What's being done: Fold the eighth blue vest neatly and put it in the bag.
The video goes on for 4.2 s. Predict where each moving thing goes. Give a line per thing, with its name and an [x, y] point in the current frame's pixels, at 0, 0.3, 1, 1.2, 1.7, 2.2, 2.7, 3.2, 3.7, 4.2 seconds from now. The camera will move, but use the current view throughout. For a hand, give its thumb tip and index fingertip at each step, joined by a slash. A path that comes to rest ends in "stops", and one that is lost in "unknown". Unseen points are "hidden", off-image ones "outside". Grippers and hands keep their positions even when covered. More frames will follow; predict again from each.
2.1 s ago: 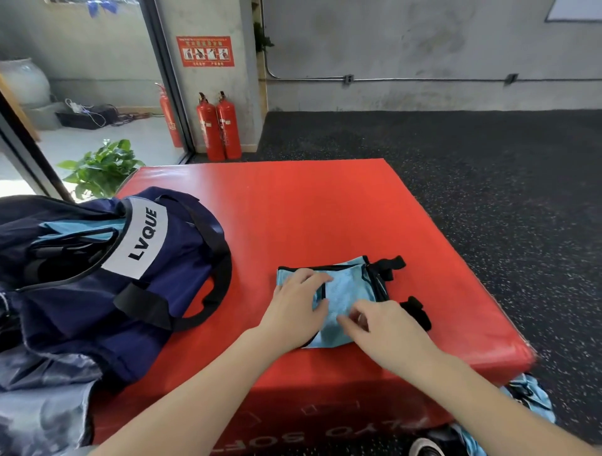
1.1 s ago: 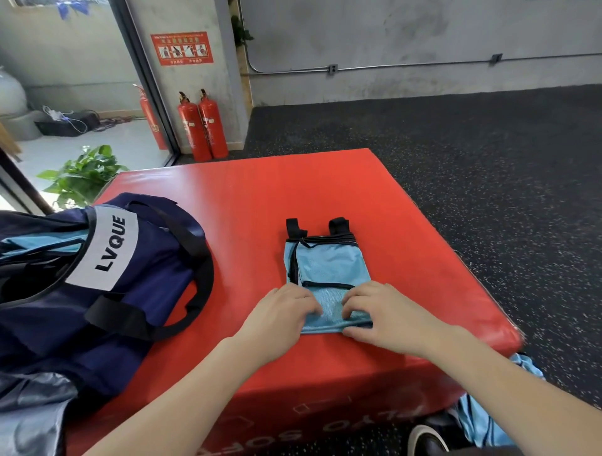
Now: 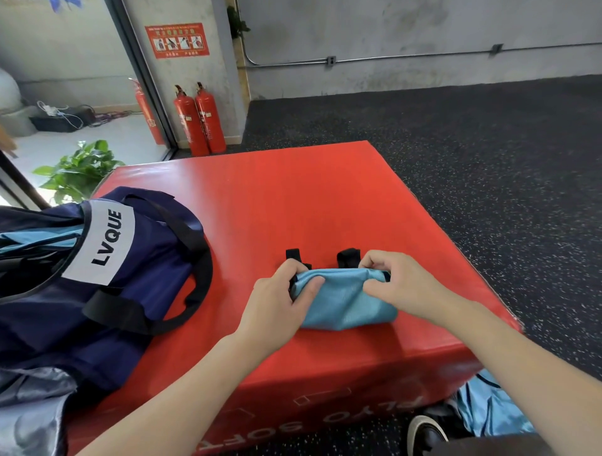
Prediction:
light blue vest with black trim: [340, 297] [340, 302] [339, 297] [334, 298] [338, 299] [323, 305] [257, 279] [98, 319] outside outside
left hand: [317, 280]/[309, 283] [307, 279]/[302, 282] [314, 286]/[319, 285] [315, 290]/[303, 304] [327, 310]/[325, 299] [306, 291]/[310, 287] [234, 265]/[238, 256] [114, 304]/[108, 281] outside outside
right hand: [371, 287]/[366, 284] [361, 277]/[365, 277] [359, 268]/[368, 266] [357, 273]/[367, 267] [341, 297]/[345, 286] [326, 292]/[319, 281] [294, 274]/[299, 248] [195, 275]/[189, 280] outside [18, 208]/[18, 186]

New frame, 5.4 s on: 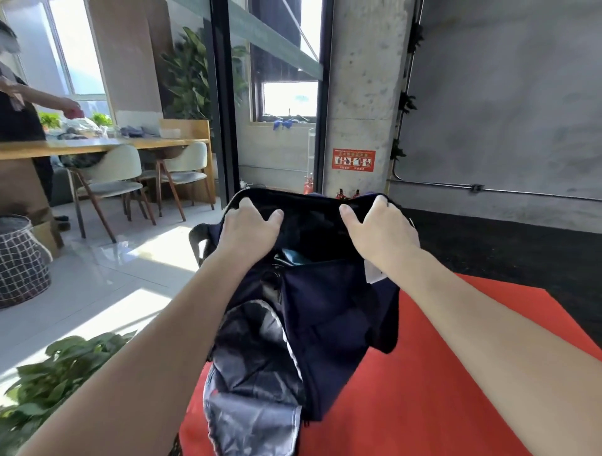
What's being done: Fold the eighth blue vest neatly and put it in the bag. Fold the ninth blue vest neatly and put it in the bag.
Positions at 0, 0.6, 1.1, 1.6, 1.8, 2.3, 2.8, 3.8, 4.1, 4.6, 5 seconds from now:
navy LVQUE duffel bag: [306, 296] [303, 342] [287, 336] stops
left hand: [277, 209]/[251, 211] [298, 292]/[274, 270] outside/[574, 408] outside outside outside outside outside outside outside outside
right hand: [346, 204]/[376, 205] [361, 294]/[368, 279] outside outside outside outside outside outside outside outside outside

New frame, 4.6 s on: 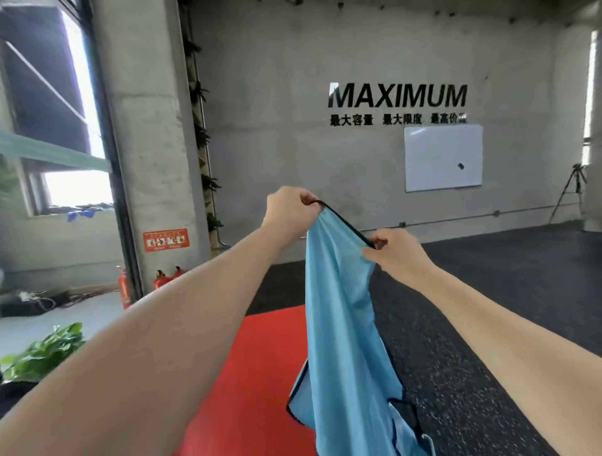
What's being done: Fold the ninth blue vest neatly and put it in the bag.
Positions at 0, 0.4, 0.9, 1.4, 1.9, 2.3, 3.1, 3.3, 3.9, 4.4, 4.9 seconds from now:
light blue vest with black trim: [346, 343] [260, 267] [232, 352] [240, 419] [239, 419] [239, 419] [252, 431] [249, 423] [244, 424] [239, 405] [244, 420]
left hand: [318, 205]/[320, 209] [215, 146]/[213, 156] [169, 312]/[161, 314] outside [205, 418]/[211, 414] [211, 390]/[217, 382] [207, 392]/[206, 385] [199, 383]/[207, 376] [200, 377]/[194, 375] [187, 356]/[187, 357] [199, 391]/[179, 412]
right hand: [364, 252]/[368, 256] [343, 208]/[342, 217] [285, 279]/[285, 282] [288, 420]/[293, 427] [258, 400]/[262, 409] [268, 374]/[268, 375] [291, 374]/[303, 368] [297, 364]/[294, 363] [275, 375]/[284, 371] [286, 340]/[285, 343] [276, 350]/[285, 374]

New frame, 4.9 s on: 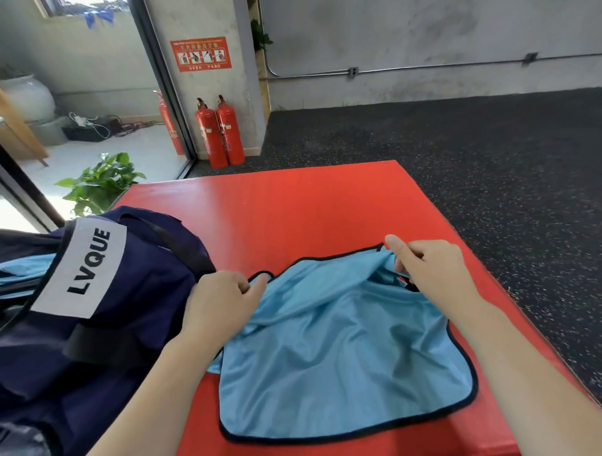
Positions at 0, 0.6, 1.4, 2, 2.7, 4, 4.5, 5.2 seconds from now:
light blue vest with black trim: [340, 348] [336, 346] [337, 354] [341, 355] [344, 370] [341, 358] [367, 394] hidden
left hand: [260, 277]/[234, 304] [283, 271]/[287, 276] [322, 283]/[322, 270] [287, 262]/[292, 258] [233, 396]/[256, 411] [215, 409]/[235, 399] [178, 303]/[192, 290] unknown
right hand: [389, 236]/[400, 274] [350, 267]/[375, 289] [327, 287]/[329, 284] [356, 283]/[355, 276] [443, 368]/[423, 384] [460, 396]/[440, 391] [540, 302]/[537, 299] unknown

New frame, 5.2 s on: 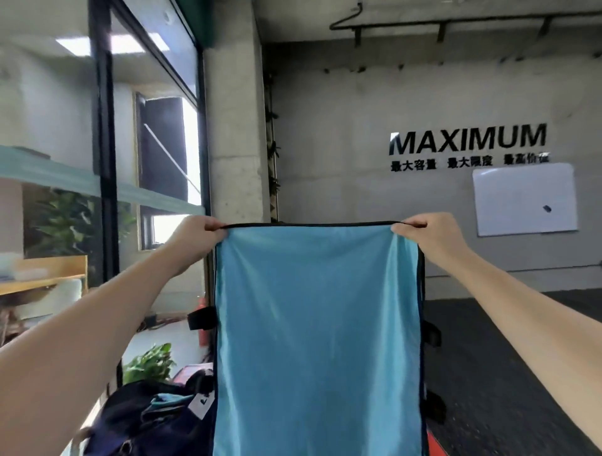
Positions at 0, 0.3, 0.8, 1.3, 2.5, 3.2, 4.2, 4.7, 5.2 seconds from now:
light blue vest with black trim: [318, 343] [315, 338] [317, 357] [309, 305] [330, 451] outside outside outside outside
left hand: [225, 231]/[231, 231] [222, 229]/[226, 232] [239, 294]/[243, 298] [249, 245]/[254, 244] [250, 443]/[245, 448] [262, 444]/[268, 432] [267, 422]/[271, 418] [269, 447]/[265, 453] [272, 402]/[273, 406]
right hand: [392, 225]/[394, 231] [391, 220]/[391, 221] [369, 278]/[369, 275] [362, 242]/[359, 242] [407, 425]/[406, 428] [394, 442]/[390, 436] [382, 417]/[383, 412] [385, 435]/[398, 445] [380, 396]/[383, 403]

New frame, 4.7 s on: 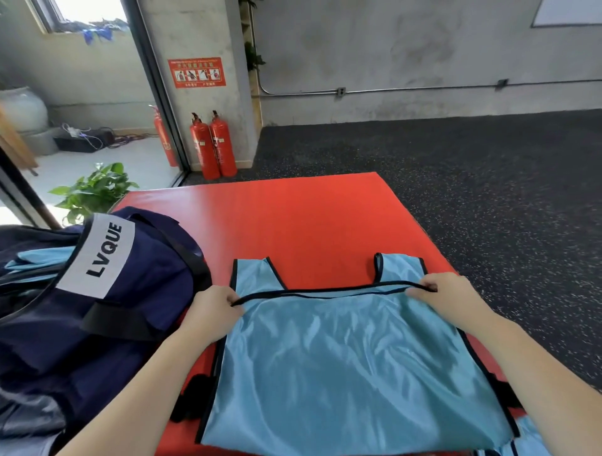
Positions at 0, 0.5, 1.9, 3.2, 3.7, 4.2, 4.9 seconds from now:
light blue vest with black trim: [346, 362] [341, 336] [337, 322] [336, 327] [335, 328] [334, 325] [335, 322]
left hand: [240, 305]/[234, 313] [239, 255]/[240, 261] [242, 256]/[237, 255] [259, 257]/[255, 254] [259, 258]/[255, 259] [256, 243]/[257, 246] [250, 248]/[252, 253]
right hand: [407, 290]/[424, 303] [412, 245]/[414, 254] [409, 254]/[413, 255] [397, 254]/[395, 250] [393, 255]/[395, 252] [397, 250]/[404, 248] [399, 235]/[407, 245]

